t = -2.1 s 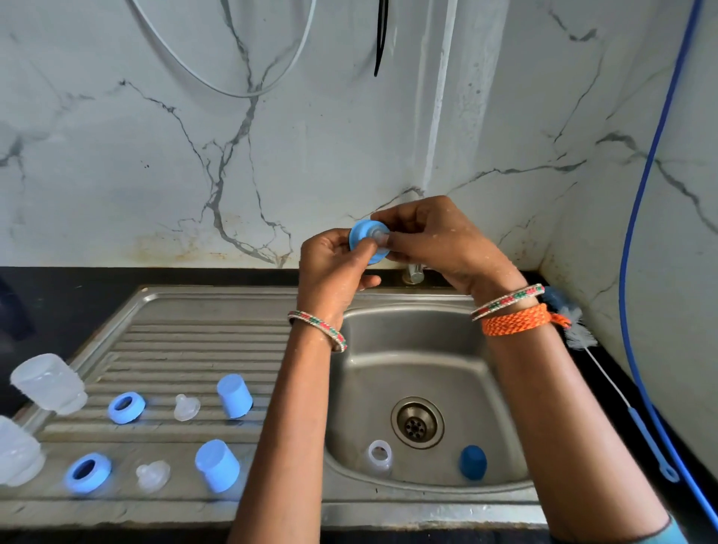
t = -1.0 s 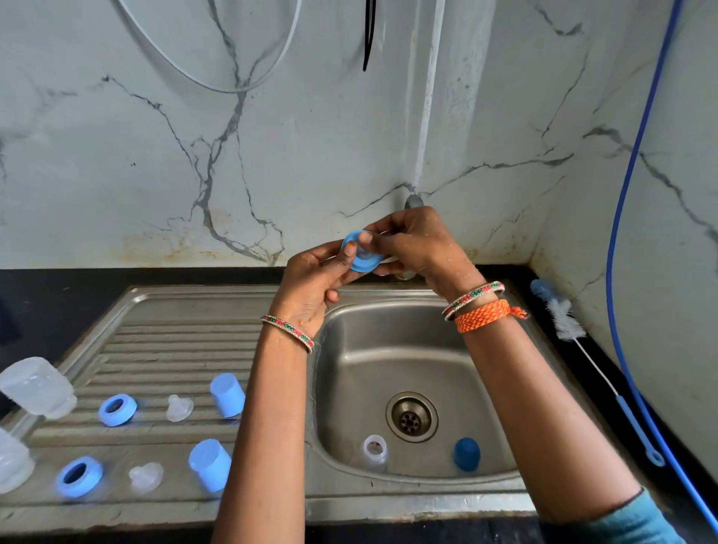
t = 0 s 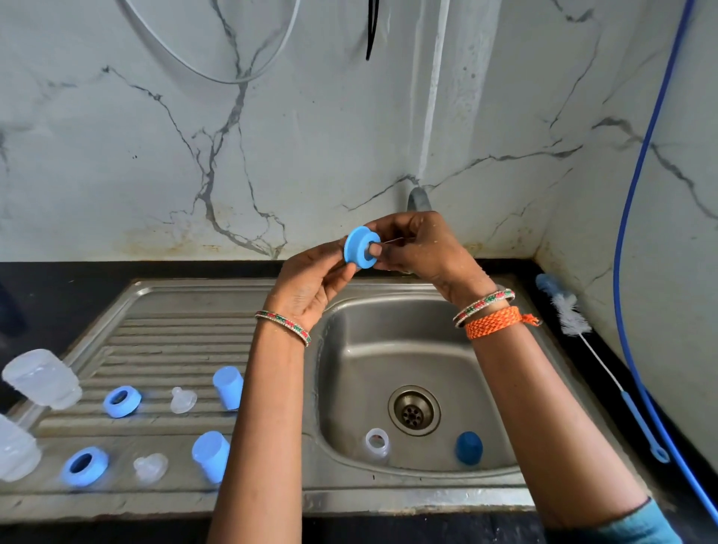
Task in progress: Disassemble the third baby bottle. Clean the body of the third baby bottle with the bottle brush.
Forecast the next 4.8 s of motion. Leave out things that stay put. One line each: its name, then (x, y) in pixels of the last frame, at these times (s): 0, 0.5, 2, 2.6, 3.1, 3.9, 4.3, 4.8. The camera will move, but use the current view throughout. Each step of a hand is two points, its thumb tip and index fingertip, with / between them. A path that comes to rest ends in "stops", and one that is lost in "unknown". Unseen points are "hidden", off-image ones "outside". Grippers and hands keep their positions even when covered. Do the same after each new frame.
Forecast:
blue bottle screw ring: (362, 247) (366, 275) (381, 376) stops
clear bottle nipple: (355, 251) (361, 296) (366, 377) hidden hidden (355, 393) stops
small clear baby bottle body: (377, 443) (377, 443) (377, 443) (429, 345) (474, 328) (259, 295) (237, 282) (233, 283)
blue and white bottle brush: (600, 361) (600, 361) (600, 361) (600, 361) (576, 341) (382, 241) (382, 259) (388, 262)
left hand: (347, 242)/(353, 242) (364, 296)/(356, 265) (358, 375)/(369, 374) (423, 334)/(431, 346) (470, 316)/(473, 332) (250, 283)/(260, 289) (231, 273)/(251, 275) (231, 275)/(247, 277)
right hand: (369, 249)/(365, 233) (367, 274)/(369, 271) (377, 458)/(360, 421) (463, 354)/(482, 318) (596, 371)/(591, 369) (431, 241)/(419, 235) (437, 254)/(424, 250) (445, 256)/(429, 251)

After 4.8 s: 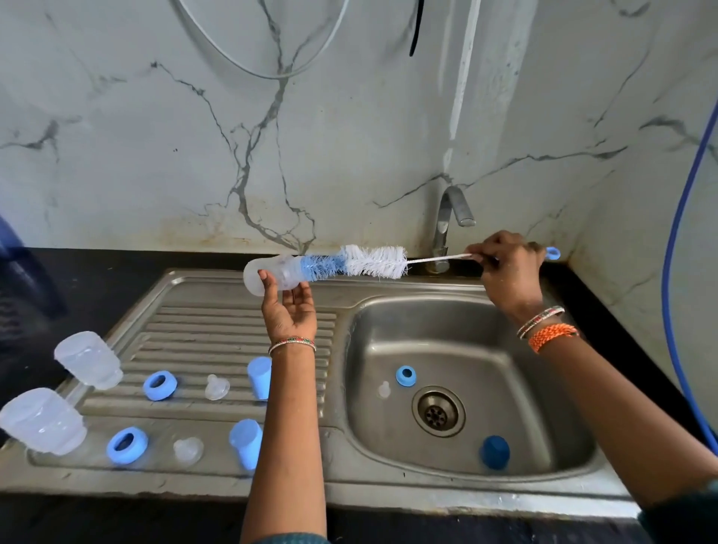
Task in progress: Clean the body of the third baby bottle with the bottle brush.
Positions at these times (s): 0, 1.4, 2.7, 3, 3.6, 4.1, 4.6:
small clear baby bottle body: (273, 275) (289, 289) (295, 300) (297, 300) (292, 306) (282, 297) (279, 304)
blue and white bottle brush: (422, 260) (395, 270) (412, 317) (407, 289) (402, 312) (396, 320) (393, 312)
left hand: (269, 268)/(283, 270) (282, 281)/(295, 287) (280, 289)/(291, 284) (279, 288)/(286, 284) (271, 292)/(288, 291) (261, 291)/(275, 282) (260, 288)/(274, 285)
right hand: (482, 256)/(466, 250) (479, 258)/(475, 253) (482, 315)/(493, 344) (476, 286)/(472, 286) (463, 308)/(467, 317) (453, 333)/(469, 358) (458, 317)/(462, 323)

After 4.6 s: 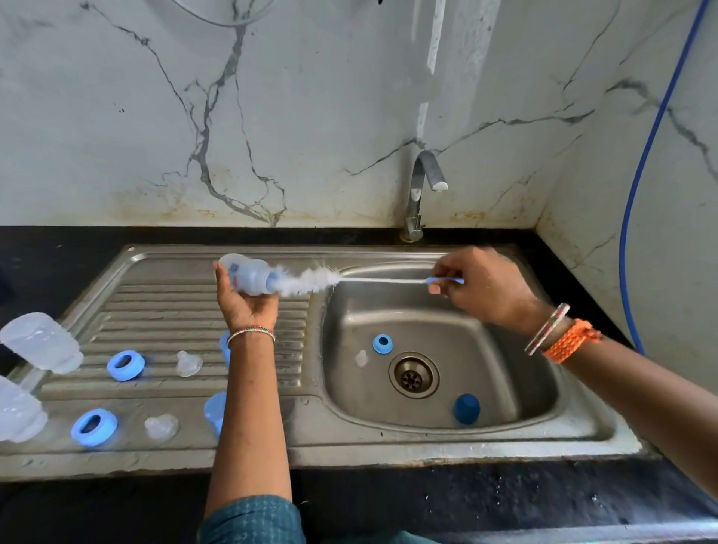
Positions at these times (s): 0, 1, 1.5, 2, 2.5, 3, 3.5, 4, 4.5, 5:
small clear baby bottle body: (249, 275) (257, 273) (251, 272) (254, 275) (252, 267) (257, 278) (255, 274) (259, 277) (264, 273) (267, 277)
left hand: (227, 259)/(243, 256) (234, 261)/(247, 260) (228, 261)/(245, 256) (222, 261)/(248, 258) (231, 261)/(251, 259) (241, 258)/(262, 261) (247, 256)/(262, 258) (250, 257)/(259, 262) (255, 259)/(266, 260) (257, 257)/(263, 269)
right hand: (432, 281)/(435, 287) (434, 289)/(444, 315) (432, 292)/(442, 319) (429, 288)/(437, 295) (427, 285)/(435, 299) (440, 273)/(435, 268) (438, 276)/(432, 270) (450, 288)/(442, 279) (450, 276)/(447, 275) (457, 274)/(446, 262)

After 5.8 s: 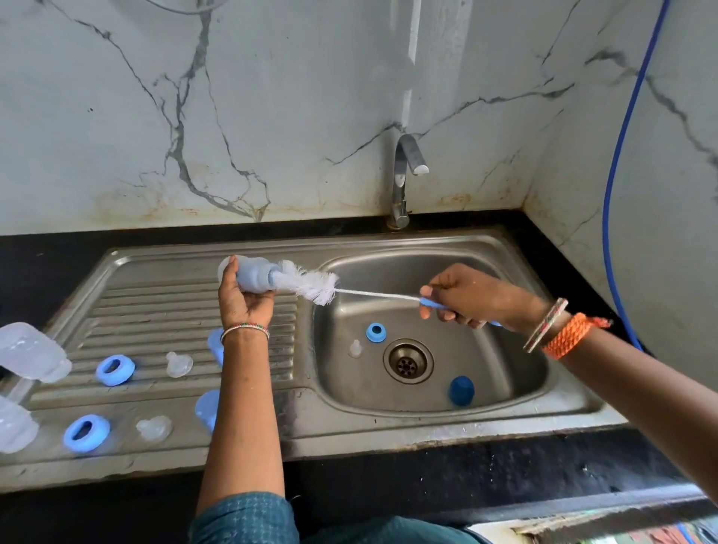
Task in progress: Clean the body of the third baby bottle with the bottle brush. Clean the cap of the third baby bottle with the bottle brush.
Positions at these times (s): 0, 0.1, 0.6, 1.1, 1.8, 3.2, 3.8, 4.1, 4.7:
blue bottle screw ring: (376, 332) (376, 332) (376, 332) (376, 332) (376, 332) (376, 332) (376, 332) (379, 328) (384, 303)
small clear baby bottle body: (249, 274) (259, 274) (268, 281) (271, 277) (319, 264) (382, 346) (378, 378) stops
blue and white bottle brush: (368, 294) (367, 277) (373, 272) (381, 276) (424, 276) (410, 235) (407, 260) (405, 218) (399, 220)
left hand: (241, 256)/(249, 259) (235, 257)/(248, 263) (246, 262)/(254, 269) (256, 262)/(260, 267) (328, 287)/(321, 249) (385, 366)/(382, 339) (366, 388)/(381, 363) (374, 331)/(378, 320) (394, 300)/(388, 301)
right hand: (420, 286)/(422, 313) (433, 276)/(432, 283) (446, 268)/(439, 269) (443, 272)/(439, 283) (485, 276)/(489, 296) (450, 254)/(446, 270) (446, 267)/(441, 287) (445, 238)/(441, 244) (437, 242)/(433, 243)

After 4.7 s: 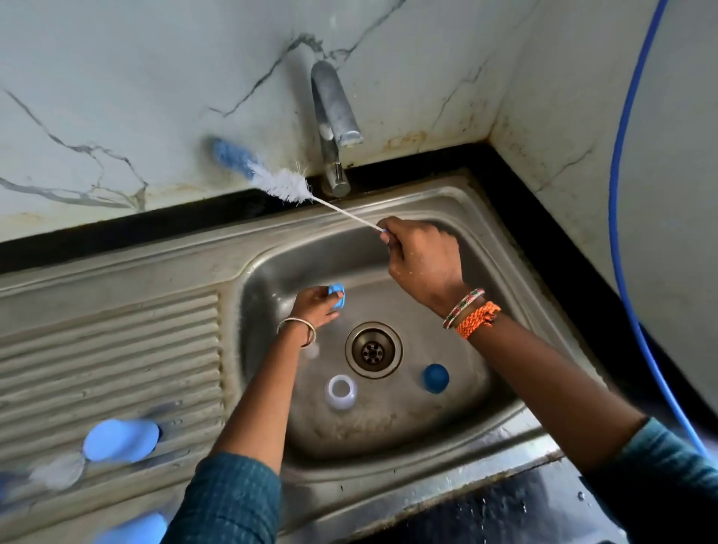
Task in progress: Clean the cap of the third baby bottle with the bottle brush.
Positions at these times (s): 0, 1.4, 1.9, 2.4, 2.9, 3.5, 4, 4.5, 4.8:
blue bottle screw ring: (335, 296) (177, 277) (162, 279) (142, 273) (128, 262) (147, 265) (152, 262) (156, 284) (165, 278)
blue and white bottle brush: (332, 206) (384, 306) (390, 299) (371, 297) (362, 291) (372, 297) (377, 298) (363, 321) (361, 301)
left hand: (346, 292)/(339, 296) (167, 294)/(129, 282) (169, 305)/(131, 272) (120, 308)/(121, 275) (108, 296)/(130, 243) (132, 271)/(140, 259) (147, 274)/(152, 254) (132, 251)/(135, 264) (127, 244)/(140, 254)
right hand: (389, 233)/(384, 232) (486, 309)/(485, 319) (473, 282)/(495, 321) (449, 279)/(458, 328) (447, 279)/(464, 323) (455, 299)/(465, 334) (462, 292)/(471, 340) (450, 303)/(462, 352) (450, 314)/(443, 320)

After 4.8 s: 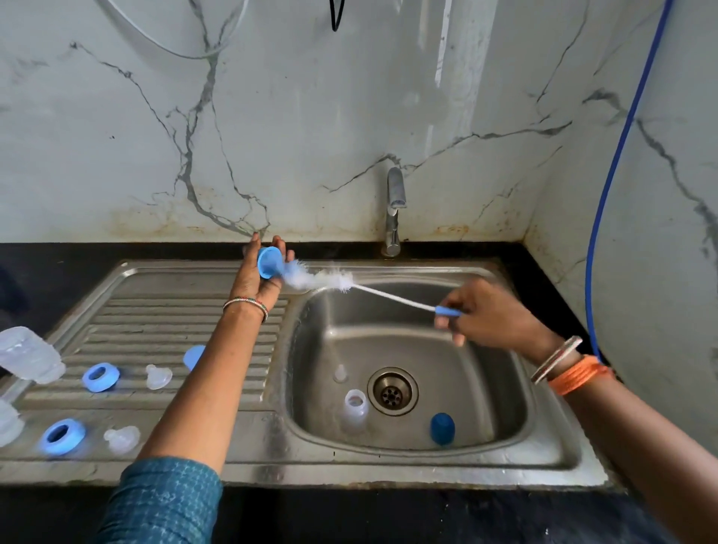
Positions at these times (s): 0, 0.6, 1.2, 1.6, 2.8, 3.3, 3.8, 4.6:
blue bottle screw ring: (269, 262) (285, 296) (280, 270) stops
left hand: (260, 236)/(264, 242) (289, 286)/(297, 286) (276, 255)/(275, 253) (284, 248)/(274, 248) (280, 251)/(273, 249) (275, 253)/(271, 246) (273, 255)/(275, 251) (280, 247)/(275, 245)
right hand: (440, 317)/(435, 322) (447, 296)/(450, 296) (437, 316)/(439, 336) (435, 311)/(443, 309) (429, 309)/(441, 340) (425, 319)/(433, 338) (430, 310)/(433, 345) (442, 292)/(453, 300)

